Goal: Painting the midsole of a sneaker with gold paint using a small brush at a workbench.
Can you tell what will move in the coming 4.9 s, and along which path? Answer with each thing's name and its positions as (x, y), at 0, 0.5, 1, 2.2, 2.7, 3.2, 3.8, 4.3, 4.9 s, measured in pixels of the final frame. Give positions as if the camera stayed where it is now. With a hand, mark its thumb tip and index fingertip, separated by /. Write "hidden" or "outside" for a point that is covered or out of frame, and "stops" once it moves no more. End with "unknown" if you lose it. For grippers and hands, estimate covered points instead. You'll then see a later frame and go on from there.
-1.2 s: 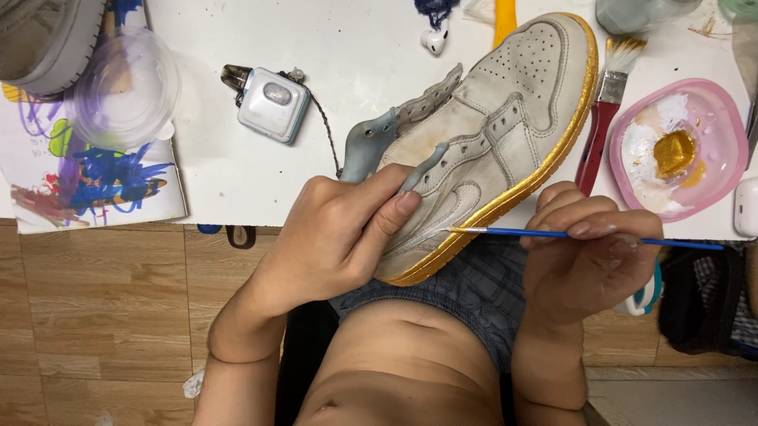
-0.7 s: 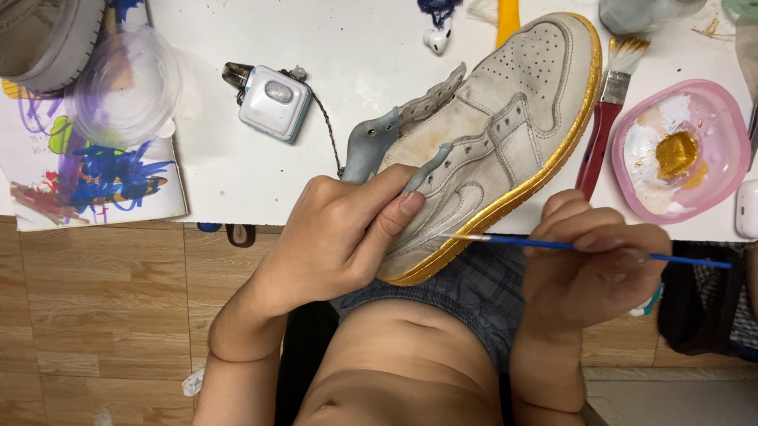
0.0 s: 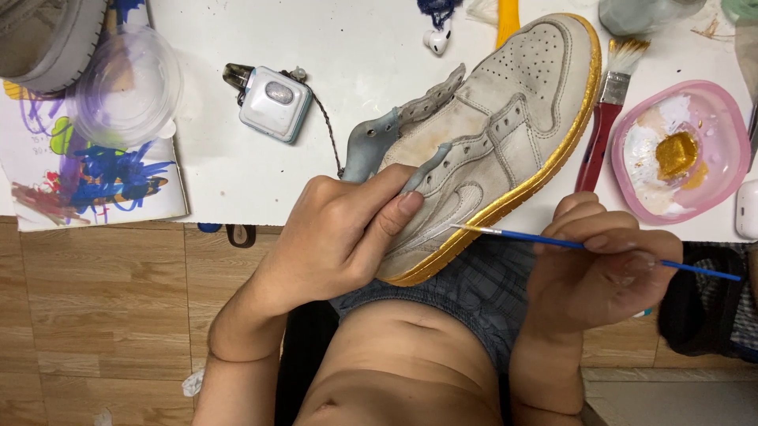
thin blue paintbrush: (596, 250) (587, 259) (603, 254) (606, 266) (611, 264) (614, 265) (614, 266) (611, 269) outside
left hand: (412, 200)/(396, 216) (411, 199)/(402, 211) (411, 198)/(400, 214) (411, 199)/(401, 214) (412, 198)/(395, 217) (412, 198)/(398, 216) (411, 198)/(398, 216) (410, 198)/(398, 216) (388, 177)/(359, 207)
right hand: (647, 254)/(600, 249) (635, 265)/(591, 254) (649, 264)/(608, 253) (653, 281)/(613, 266) (658, 280)/(616, 263) (652, 281)/(617, 265) (651, 282)/(614, 267) (655, 286)/(615, 269) outside

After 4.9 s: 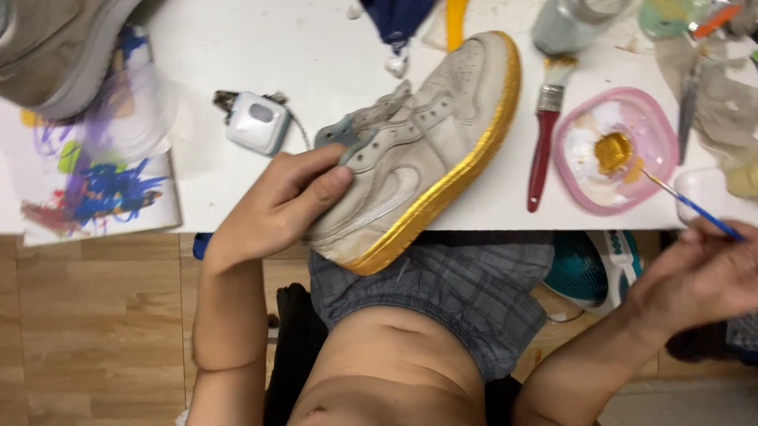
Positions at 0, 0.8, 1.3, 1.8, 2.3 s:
thin blue paintbrush: (701, 212) (696, 229) (680, 221) (703, 223) (660, 220)
left hand: (349, 173)/(328, 202) (344, 178)/(326, 210) (348, 181)/(327, 211) (348, 182)/(325, 212) (360, 185)/(339, 213)
right hand: outside/(735, 235) (703, 216)/(683, 215) (689, 210)/(671, 213) (730, 211)/(695, 221) (694, 206)/(640, 221)

